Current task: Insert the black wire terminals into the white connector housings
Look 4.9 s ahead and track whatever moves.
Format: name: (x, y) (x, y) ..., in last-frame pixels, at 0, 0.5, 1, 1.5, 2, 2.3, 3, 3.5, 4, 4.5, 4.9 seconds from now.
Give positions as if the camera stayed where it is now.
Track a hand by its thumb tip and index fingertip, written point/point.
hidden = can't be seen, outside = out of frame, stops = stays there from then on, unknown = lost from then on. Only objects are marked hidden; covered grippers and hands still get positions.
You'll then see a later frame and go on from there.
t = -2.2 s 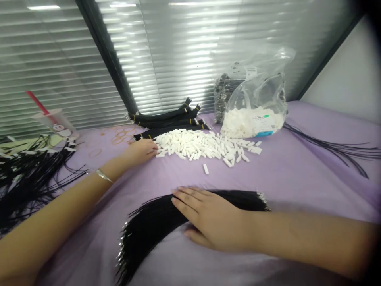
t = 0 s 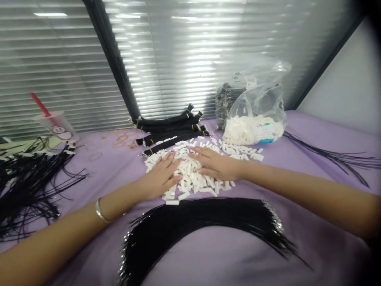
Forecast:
white connector housing: hidden hidden hidden hidden hidden (171, 200) (133, 189) (134, 194) (135, 198) (134, 200) (138, 199)
left hand: (181, 175)/(180, 159) (183, 200)/(186, 171) (177, 187)/(177, 183) (178, 195)/(176, 201) (171, 203)/(170, 211) (171, 198)/(170, 204) (134, 193)/(138, 180) (135, 196)/(137, 189) (136, 198)/(138, 193) stops
right hand: (200, 170)/(191, 153) (204, 175)/(196, 159) (200, 184)/(190, 171) (201, 181)/(193, 171) (202, 180)/(194, 171) (203, 181)/(194, 172) (156, 232)/(154, 231) (140, 258)/(144, 259) (149, 243)/(151, 247) (141, 240)/(144, 247) (135, 237)/(131, 246)

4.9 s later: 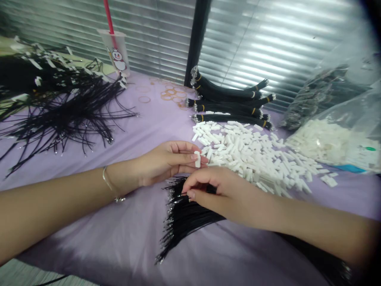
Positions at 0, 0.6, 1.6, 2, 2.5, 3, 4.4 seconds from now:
white connector housing: (198, 159) (199, 162) (200, 171) (200, 165) (199, 162) stops
black wire with metal terminals: (262, 213) (278, 208) (283, 220) (225, 178) (209, 173) stops
left hand: (199, 158)/(202, 156) (201, 163)/(202, 158) (207, 175)/(197, 167) (210, 168)/(199, 161) (205, 165)/(202, 160) (206, 164)/(202, 161) (205, 161)/(203, 161)
right hand: (191, 194)/(184, 199) (214, 171)/(220, 182) (212, 180)/(221, 191) (212, 184)/(207, 177) (206, 189)/(201, 190) (214, 186)/(208, 190) (216, 175)/(223, 182)

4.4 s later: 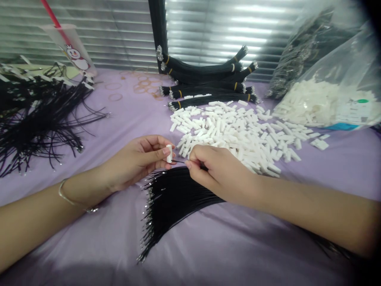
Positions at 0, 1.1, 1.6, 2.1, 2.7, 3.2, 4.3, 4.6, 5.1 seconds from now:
white connector housing: (170, 153) (173, 157) (165, 147) (166, 150) (167, 151) (168, 152) (177, 153) (189, 163) (194, 176)
black wire with metal terminals: (205, 168) (198, 164) hidden hidden hidden hidden hidden hidden hidden
black wire with metal terminals: hidden hidden hidden hidden hidden hidden (204, 187) (314, 204) (314, 209)
left hand: (175, 151)/(174, 151) (180, 157)/(175, 155) (171, 146)/(170, 146) (171, 147)/(172, 147) (173, 148)/(173, 148) (174, 149)/(173, 149) (183, 158)/(181, 157) (195, 168)/(194, 162) (197, 176)/(200, 170)
right hand: (190, 163)/(198, 169) (186, 163)/(189, 169) (162, 183)/(168, 186) (183, 154)/(186, 159) (185, 157)/(189, 164) (181, 156)/(183, 161) (184, 186)/(183, 190) (219, 185)/(221, 193) (213, 183)/(216, 190)

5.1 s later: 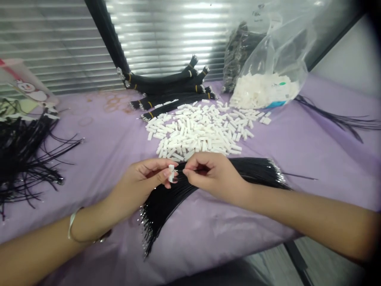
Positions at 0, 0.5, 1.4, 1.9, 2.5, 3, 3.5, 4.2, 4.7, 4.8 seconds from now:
black wire with metal terminals: (247, 169) (240, 169) (239, 169) (231, 167) (230, 167) (235, 167) stops
black wire with metal terminals: hidden hidden hidden hidden (177, 204) (243, 178) (242, 179) stops
left hand: (173, 172)/(176, 167) (174, 176)/(177, 172) (176, 181)/(177, 175) (170, 166)/(170, 163) (171, 167)/(172, 164) (171, 170)/(172, 165) (171, 171)/(173, 166) (171, 171)/(173, 167) (173, 174)/(175, 170) (174, 175)/(175, 170)
right hand: (186, 173)/(190, 178) (188, 176)/(192, 180) (183, 177)/(187, 183) (169, 216)/(171, 219) (177, 203)/(171, 208) (192, 166)/(197, 176) (190, 167)/(193, 175) (190, 166)/(193, 175) (184, 172)/(185, 178) (183, 173)/(184, 180)

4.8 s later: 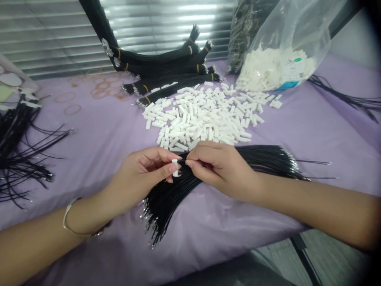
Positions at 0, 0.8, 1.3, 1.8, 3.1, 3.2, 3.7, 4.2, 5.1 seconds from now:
white connector housing: (175, 168) (163, 149) (161, 150) (162, 162) (166, 163) stops
black wire with metal terminals: (260, 172) (217, 154) hidden hidden hidden hidden hidden hidden hidden
black wire with metal terminals: hidden hidden hidden (179, 193) (245, 159) stops
left hand: (180, 166)/(181, 161) (168, 156)/(167, 138) (165, 151)/(165, 154) (169, 161)/(168, 159) (172, 163)/(172, 157) stops
right hand: (190, 164)/(191, 171) (194, 179)/(186, 173) (161, 200)/(166, 199) (170, 201)/(167, 203) (191, 169)/(191, 176) (191, 169)/(190, 175) (190, 168)/(189, 173) (190, 168)/(188, 174) (182, 168)/(184, 176)

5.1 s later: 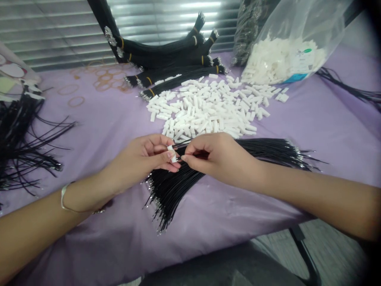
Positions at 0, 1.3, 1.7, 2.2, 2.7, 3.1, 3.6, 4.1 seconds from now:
black wire with metal terminals: hidden hidden (245, 161) (256, 155) (256, 154) (254, 155) (251, 155) hidden
right hand: (188, 159)/(190, 167) (175, 196)/(175, 197) (185, 173)/(184, 177) (193, 156)/(199, 161) (192, 154)/(199, 161) (190, 156)/(195, 162) (183, 172)/(182, 172) (172, 191)/(175, 195)

